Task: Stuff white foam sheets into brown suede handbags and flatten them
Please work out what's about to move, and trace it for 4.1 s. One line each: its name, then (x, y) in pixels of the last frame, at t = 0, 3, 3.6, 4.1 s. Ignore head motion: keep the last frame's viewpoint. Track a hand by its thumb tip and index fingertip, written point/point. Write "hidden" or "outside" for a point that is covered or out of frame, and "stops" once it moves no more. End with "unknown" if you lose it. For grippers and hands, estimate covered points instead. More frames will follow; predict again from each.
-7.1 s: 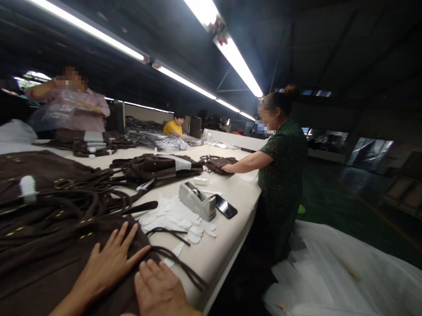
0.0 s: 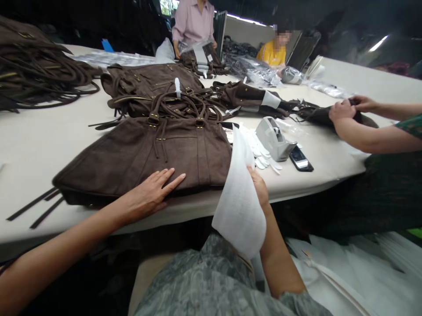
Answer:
brown suede handbag: (158, 160) (150, 170) (164, 157) (169, 156)
left hand: (164, 196)/(183, 176) (129, 207)/(154, 186) (152, 175)/(171, 160) (167, 178)/(184, 165)

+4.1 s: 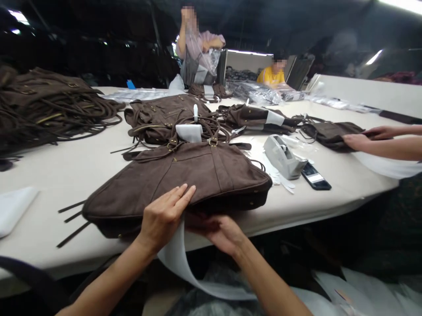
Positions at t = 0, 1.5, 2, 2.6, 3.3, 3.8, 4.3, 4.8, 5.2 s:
brown suede handbag: (181, 183) (181, 190) (173, 190) (174, 192) (174, 192) (171, 197) stops
white foam sheet: (175, 256) (216, 262) (218, 266) (218, 266) (218, 266) (218, 266) (191, 201) (187, 196) (189, 198)
left hand: (179, 203)/(195, 190) (185, 214)/(198, 201) (187, 222)/(206, 210) (191, 228)/(206, 212) unknown
right hand: (203, 215)/(197, 206) (208, 197)/(207, 200) (247, 230)/(237, 212) (238, 215)/(222, 210) (213, 222)/(202, 216) (214, 230)/(202, 222) (194, 190)/(201, 194) (199, 173)/(201, 173) (186, 132)/(191, 132)

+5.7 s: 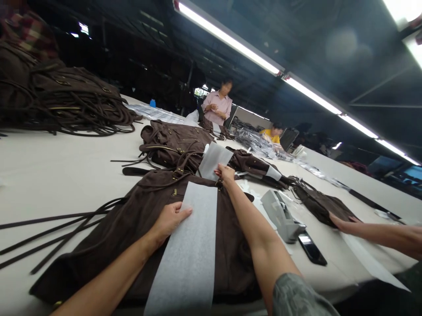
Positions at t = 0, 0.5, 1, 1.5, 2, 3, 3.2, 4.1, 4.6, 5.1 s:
white foam sheet: (188, 250) (190, 236) (186, 247) (198, 245) (191, 236) (197, 217) (199, 219) (187, 246) (189, 242) (186, 240)
left hand: (195, 210)/(193, 209) (196, 198)/(191, 203) (200, 198)/(194, 200) (205, 210)/(196, 205) (199, 189)/(192, 188) (203, 199)/(198, 197) (202, 200)/(198, 200) unknown
right hand: (219, 163)/(218, 166) (210, 188)/(210, 191) (207, 194)/(208, 199) (222, 171)/(217, 174) (197, 209)/(198, 210) (211, 219)/(209, 218) (222, 211)/(217, 208) (210, 205)/(212, 214) (213, 207)/(211, 212) (213, 199)/(209, 196)

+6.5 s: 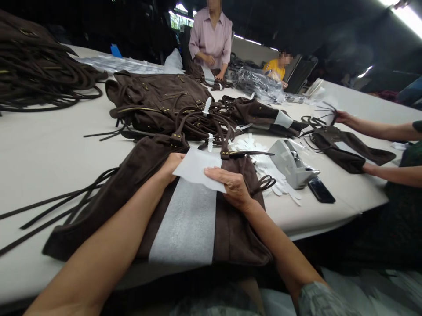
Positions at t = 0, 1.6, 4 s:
white foam sheet: (190, 211) (188, 211) (196, 199)
left hand: (196, 155)/(194, 162) (186, 148)/(188, 142) (196, 196)/(197, 186)
right hand: (216, 180)/(201, 175) (209, 192)/(202, 196) (319, 185)/(316, 190)

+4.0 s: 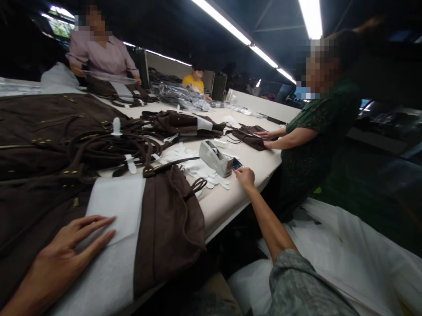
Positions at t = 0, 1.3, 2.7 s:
piece of clear tape: (233, 171) (134, 231) (120, 226)
left hand: (108, 233)/(112, 220) (112, 237)/(121, 230) unknown
right hand: (236, 170)/(235, 174) (118, 244)/(135, 235) (224, 155)/(226, 157)

